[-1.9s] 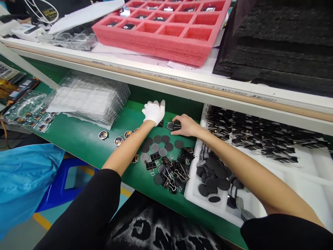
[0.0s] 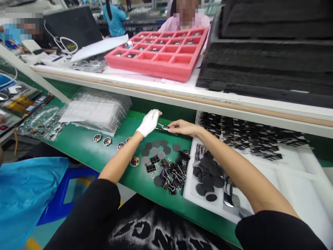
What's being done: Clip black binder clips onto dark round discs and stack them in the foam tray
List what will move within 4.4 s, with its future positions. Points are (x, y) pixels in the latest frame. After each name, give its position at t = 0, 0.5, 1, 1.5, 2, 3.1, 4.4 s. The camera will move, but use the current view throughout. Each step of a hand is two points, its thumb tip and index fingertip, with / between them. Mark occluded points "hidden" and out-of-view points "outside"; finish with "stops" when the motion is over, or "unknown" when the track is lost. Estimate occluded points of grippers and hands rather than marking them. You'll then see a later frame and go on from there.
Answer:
dark round disc assembly with binder clip: (168, 128) (206, 152) (321, 143) (308, 142) (305, 142) hidden hidden
black binder clip: (161, 127) (199, 150) (307, 139) (294, 138) (291, 138) hidden hidden
round metal-rimmed case: (139, 136) (139, 136) (139, 136) (139, 136) (139, 136) (139, 136) (184, 161)
left hand: (158, 111)/(162, 115) (194, 140)/(190, 146) (162, 199)/(174, 198) (165, 196)/(168, 189) (165, 195)/(169, 189) (133, 162)/(134, 153) (190, 170)/(183, 156)
right hand: (166, 130)/(168, 131) (210, 156)/(205, 151) (314, 144)/(312, 140) (304, 142)/(304, 139) (296, 141)/(296, 139) unknown

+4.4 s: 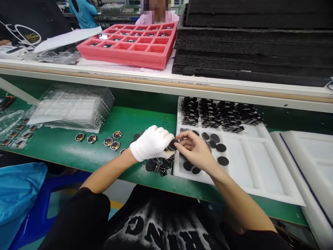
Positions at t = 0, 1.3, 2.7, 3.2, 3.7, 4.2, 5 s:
round metal-rimmed case: (171, 145) (182, 142) (181, 141) (193, 132) (185, 138) stops
dark round disc: (173, 144) (185, 139) (182, 139) (196, 129) (189, 135) stops
black binder clip: hidden (185, 130) (174, 141) (202, 123) (194, 137) (201, 135) (196, 134)
black binder clip: hidden hidden hidden (173, 137) (183, 132) (181, 137) (181, 140)
left hand: (176, 149)/(169, 139) (177, 127)/(175, 134) (168, 146)/(158, 147) (173, 137)/(169, 136) (180, 131)/(175, 138) (177, 142)/(163, 142) (176, 143)/(167, 148)
right hand: (174, 145)/(175, 139) (188, 140)/(187, 135) (180, 141)/(178, 138) (196, 127)/(198, 127) (185, 141)/(188, 138) (193, 139)/(194, 136) (187, 139)/(192, 136)

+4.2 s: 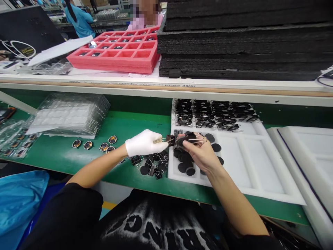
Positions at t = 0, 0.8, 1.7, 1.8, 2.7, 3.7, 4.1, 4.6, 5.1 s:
round metal-rimmed case: (180, 141) (178, 141) (199, 152) (222, 138) (250, 119) hidden hidden hidden hidden
dark round disc: (180, 140) (178, 140) (199, 151) (222, 137) (251, 118) hidden hidden hidden hidden
black binder clip: (189, 138) (185, 137) (206, 155) (228, 139) (256, 121) hidden hidden hidden hidden
black binder clip: (171, 140) (171, 143) (193, 150) (214, 137) (242, 119) hidden hidden hidden hidden
round metal-rimmed case: hidden hidden (128, 154) (128, 154) (128, 154) (118, 160) (132, 157) (157, 155) (161, 150)
dark round disc: hidden hidden hidden hidden hidden (210, 147) (155, 157) (161, 150) (164, 147)
left hand: (167, 145)/(153, 146) (166, 147)/(158, 151) (192, 154)/(193, 149) (177, 157)/(184, 145) (155, 182)/(160, 177) (123, 165)/(120, 156) (137, 160)/(137, 148) (151, 152)/(154, 137) (143, 157)/(135, 156)
right hand: (181, 142)/(183, 138) (176, 142)/(182, 139) (200, 155)/(195, 150) (227, 139)/(219, 132) (250, 119)/(246, 116) (203, 167)/(197, 151) (155, 159)/(158, 156) (161, 153)/(162, 145) (164, 147)/(164, 146)

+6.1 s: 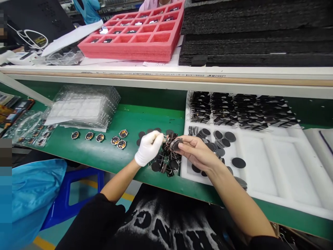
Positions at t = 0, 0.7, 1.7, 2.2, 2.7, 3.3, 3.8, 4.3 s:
round metal-rimmed case: (176, 146) (189, 137) (160, 120) (156, 118) (156, 119) (165, 118) (162, 125) (162, 123)
dark round disc: (177, 144) (189, 136) (160, 119) (156, 118) (156, 119) (165, 118) (162, 124) (162, 122)
black binder clip: (169, 139) (162, 133) (151, 120) (152, 121) (152, 120) (166, 115) (166, 121) (167, 122)
black binder clip: hidden (148, 157) (148, 157) (148, 157) (148, 157) (148, 157) (148, 122) (150, 122)
left hand: (161, 134)/(159, 143) (159, 134)/(152, 139) (145, 101)/(144, 106) (145, 105)/(143, 104) (145, 102)/(145, 104) (148, 155)/(140, 156) (142, 113)/(151, 109) (143, 104)/(142, 108)
right hand: (179, 145)/(174, 142) (186, 136)/(183, 130) (159, 126)/(157, 119) (156, 122)/(153, 117) (156, 123)/(152, 117) (161, 123)/(167, 115) (165, 127)/(162, 116) (164, 127)/(159, 120)

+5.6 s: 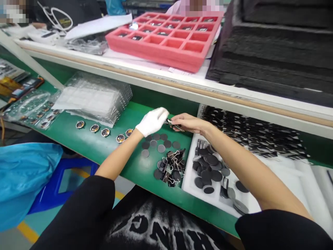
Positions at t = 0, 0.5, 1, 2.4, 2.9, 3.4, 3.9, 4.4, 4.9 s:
round metal-rimmed case: (174, 125) (231, 155) (310, 159) hidden hidden hidden hidden hidden hidden
dark round disc: (174, 124) (232, 154) (311, 158) hidden hidden hidden hidden hidden hidden
black binder clip: (178, 128) (242, 159) (319, 163) hidden hidden hidden hidden hidden hidden
black binder clip: (170, 122) (216, 151) (297, 154) hidden hidden hidden hidden hidden hidden
round metal-rimmed case: (126, 142) (126, 142) (126, 142) (129, 141) (139, 145) (148, 150) (182, 158) (195, 166) (182, 173)
dark round disc: hidden hidden hidden (232, 185) (164, 161) (155, 154) (183, 157) (195, 164) (182, 172)
black binder clip: hidden hidden hidden hidden hidden hidden hidden (170, 164) (173, 158)
left hand: (165, 110)/(167, 114) (196, 145)/(203, 140) (160, 185)/(170, 182) (130, 148)/(126, 139) (142, 152)/(141, 142) (150, 153)/(152, 138) (160, 152)/(160, 146) (166, 161)/(161, 163) (166, 155)/(159, 163)
right hand: (169, 124)/(168, 127) (237, 158)/(231, 153) (305, 158)/(301, 154) (237, 188)/(232, 176) (163, 165)/(162, 157) (155, 157)/(157, 152) (182, 157)/(182, 151) (194, 162)/(196, 160) (182, 172)/(180, 165)

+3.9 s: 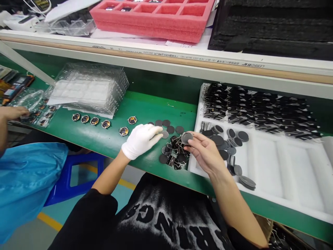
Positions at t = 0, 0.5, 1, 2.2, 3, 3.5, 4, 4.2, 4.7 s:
round metal-rimmed case: (186, 140) (199, 145) (186, 152) (204, 141) (212, 139) (196, 135) (191, 131) (192, 117) (191, 131)
dark round disc: (187, 138) (200, 144) (188, 152) (206, 140) (214, 138) (199, 134) (193, 130) (194, 116) (192, 130)
black binder clip: hidden (174, 149) (177, 140) (191, 144) (221, 137) hidden hidden hidden (201, 129)
black binder clip: hidden hidden hidden hidden (182, 137) (191, 129) (184, 123) (176, 115) (183, 130)
left hand: (163, 137)/(163, 131) (170, 146)/(165, 148) (169, 139)/(163, 147) (182, 150)/(172, 155) (182, 138)/(176, 133) (185, 125)/(182, 127) (179, 123)/(163, 126) (170, 116)/(158, 123) (175, 132)/(162, 136)
right hand: (186, 138)/(185, 134) (199, 142)/(200, 140) (188, 151)/(185, 146) (206, 139)/(204, 135) (221, 127)/(217, 130) (197, 137)/(189, 131) (191, 130)/(184, 128) (190, 117)/(186, 117) (191, 136)/(188, 136)

